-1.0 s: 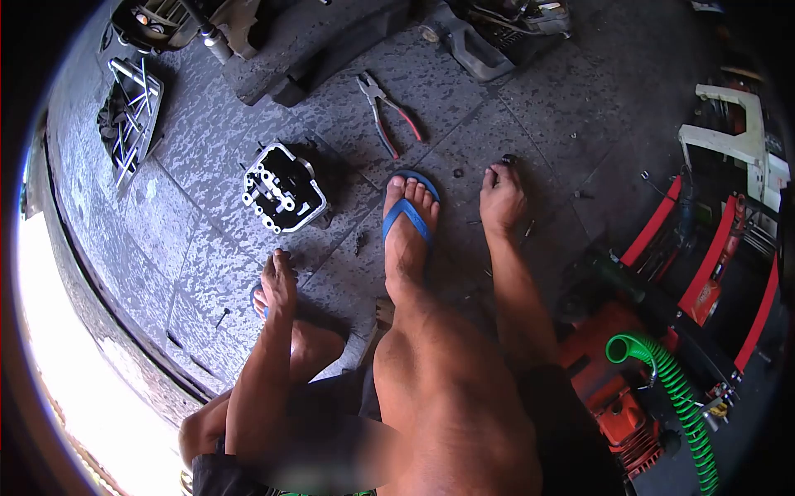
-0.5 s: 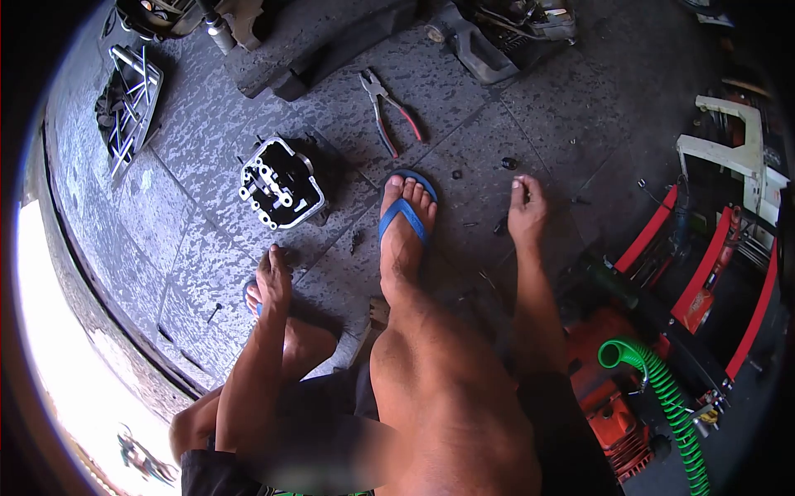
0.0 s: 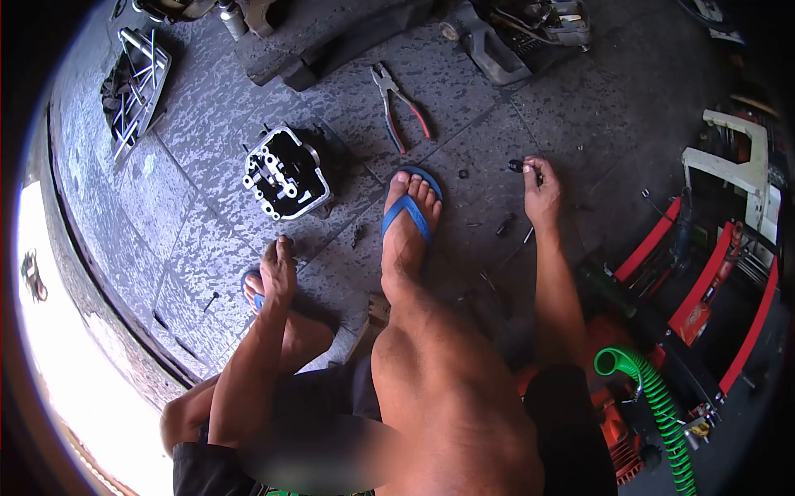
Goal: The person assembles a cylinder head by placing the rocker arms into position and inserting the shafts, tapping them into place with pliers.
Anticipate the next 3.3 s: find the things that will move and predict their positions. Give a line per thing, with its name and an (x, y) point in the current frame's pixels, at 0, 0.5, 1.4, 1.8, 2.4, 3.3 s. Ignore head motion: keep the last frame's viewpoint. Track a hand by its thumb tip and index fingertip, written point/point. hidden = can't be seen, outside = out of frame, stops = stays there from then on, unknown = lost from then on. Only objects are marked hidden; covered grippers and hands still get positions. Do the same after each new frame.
small dark metal rocker shaft: (538, 176) (522, 192) (528, 184) (527, 184) (535, 176) (527, 179)
right hand: (528, 164)/(528, 158) (514, 177)/(514, 175) (522, 169)/(521, 163) stops

